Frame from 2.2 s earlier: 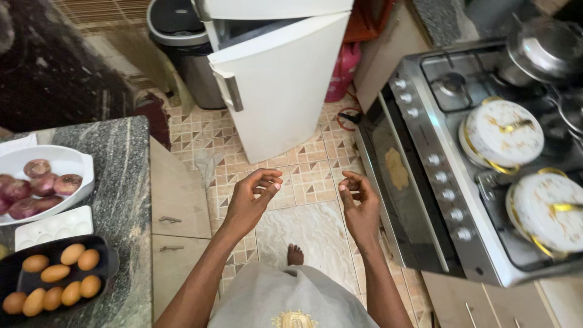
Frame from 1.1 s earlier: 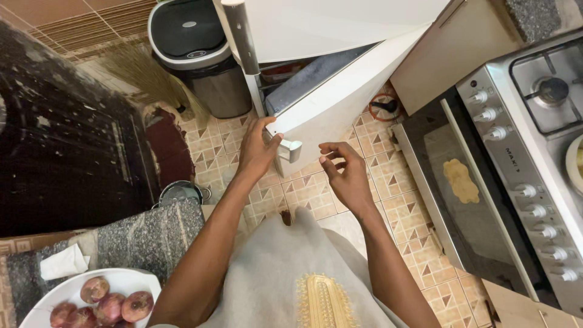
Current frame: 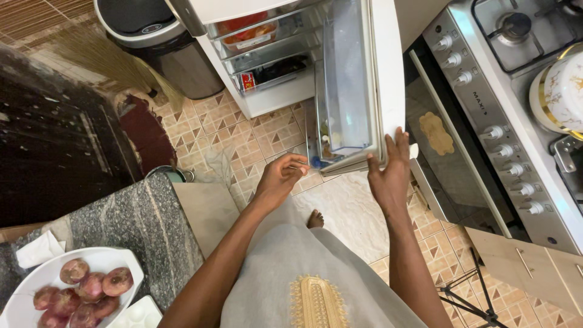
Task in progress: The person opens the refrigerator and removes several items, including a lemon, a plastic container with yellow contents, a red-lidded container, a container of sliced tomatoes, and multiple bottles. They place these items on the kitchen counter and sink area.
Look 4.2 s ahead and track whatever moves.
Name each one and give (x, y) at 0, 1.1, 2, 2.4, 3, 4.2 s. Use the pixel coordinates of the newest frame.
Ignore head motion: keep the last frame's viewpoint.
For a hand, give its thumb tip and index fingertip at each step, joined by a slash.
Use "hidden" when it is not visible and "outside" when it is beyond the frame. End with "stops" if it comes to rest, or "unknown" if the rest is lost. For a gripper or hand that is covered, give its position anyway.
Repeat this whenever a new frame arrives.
white lower refrigerator door: (364, 87) (415, 112) stops
yellow lemon: hidden (343, 88) (327, 76) (320, 71) (322, 104) (507, 256)
left hand: (305, 170)/(307, 161) (261, 133)/(261, 129) (249, 126)/(250, 123) (249, 126)/(249, 122) (292, 111)/(292, 103) (506, 261)/(509, 253)
right hand: (369, 154)/(387, 136) (326, 106)/(328, 91) (336, 90)/(336, 89) (322, 81)/(322, 69) (332, 104)/(318, 104) (492, 292)/(480, 278)

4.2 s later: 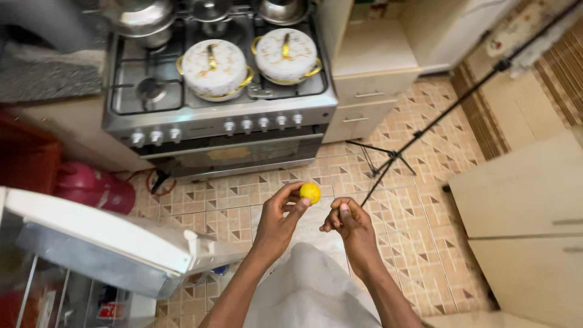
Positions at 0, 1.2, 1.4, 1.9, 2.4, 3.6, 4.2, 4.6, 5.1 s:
yellow lemon: (310, 192) outside outside outside outside outside outside outside hidden
left hand: (310, 199)/(311, 186) outside outside outside outside outside outside outside/(582, 237) (424, 243)/(417, 233)
right hand: (342, 205)/(331, 207) outside outside outside outside outside outside outside (468, 240)/(463, 235)

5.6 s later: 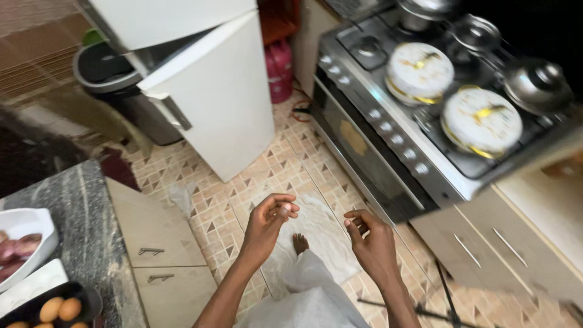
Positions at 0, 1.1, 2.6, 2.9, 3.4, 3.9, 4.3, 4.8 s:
white lower refrigerator door: (219, 96) (199, 83) (261, 92) (282, 94) (304, 99) (310, 91) stops
left hand: (288, 205)/(294, 200) (148, 101)/(143, 97) (224, 140)/(228, 138) (238, 143)/(240, 142) (242, 149)/(245, 148) (225, 152)/(227, 149) (198, 131)/(198, 130) (193, 109)/(192, 103)
right hand: (345, 222)/(346, 217) (193, 114)/(196, 109) (244, 125)/(247, 112) (277, 120)/(281, 109) (299, 123)/(310, 106) (261, 131)/(262, 117) (233, 118)/(232, 109) (241, 100)/(238, 90)

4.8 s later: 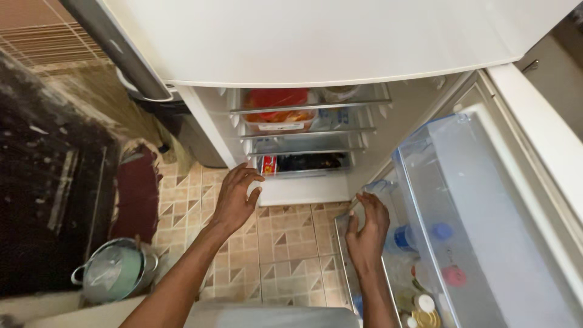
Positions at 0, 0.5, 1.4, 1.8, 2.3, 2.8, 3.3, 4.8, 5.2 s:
round plastic container with yellow contents: (339, 92) (339, 92) (339, 92) (339, 92) (343, 91) (341, 92) (342, 98) (330, 155) (327, 159)
left hand: (259, 190)/(262, 180) (259, 165)/(262, 158) (260, 174)/(262, 169) (266, 163)/(263, 157) (273, 150)/(260, 142) (272, 148)/(260, 143) stops
right hand: (354, 214)/(357, 194) (337, 195)/(343, 182) (346, 194)/(350, 185) (339, 167)/(341, 161) (357, 95)/(352, 95) (354, 90)/(351, 96) (352, 99)/(347, 103) (352, 156)/(346, 155) (348, 162)/(341, 159)

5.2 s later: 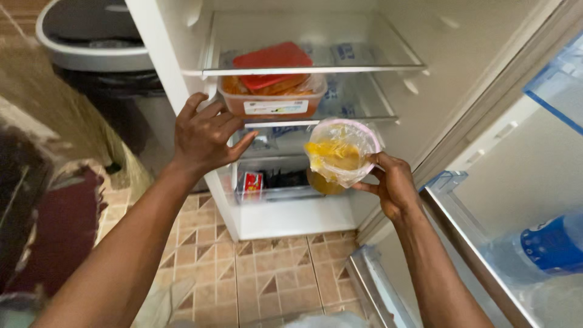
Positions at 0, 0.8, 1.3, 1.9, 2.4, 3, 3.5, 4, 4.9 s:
round plastic container with yellow contents: (340, 155) outside hidden hidden hidden hidden hidden hidden hidden
left hand: (253, 132)/(240, 125) (127, 246)/(147, 238) unknown
right hand: (374, 156)/(361, 156) (464, 171)/(438, 181) (508, 255)/(468, 298) unknown

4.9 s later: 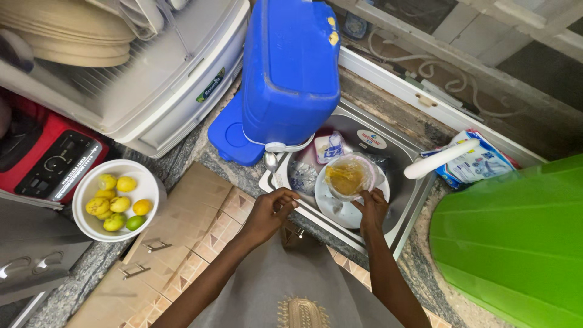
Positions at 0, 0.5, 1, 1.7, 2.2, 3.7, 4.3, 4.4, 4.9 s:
round plastic container with yellow contents: (349, 177) (347, 181) (337, 183) (322, 178) (322, 178) hidden hidden hidden hidden
left hand: (295, 205)/(298, 198) (300, 203)/(303, 197) (301, 205)/(303, 198) (309, 226)/(313, 220) outside/(407, 323) outside outside outside outside
right hand: (363, 190)/(359, 192) (361, 194)/(359, 195) (353, 194)/(351, 199) (362, 216)/(365, 207) outside unknown

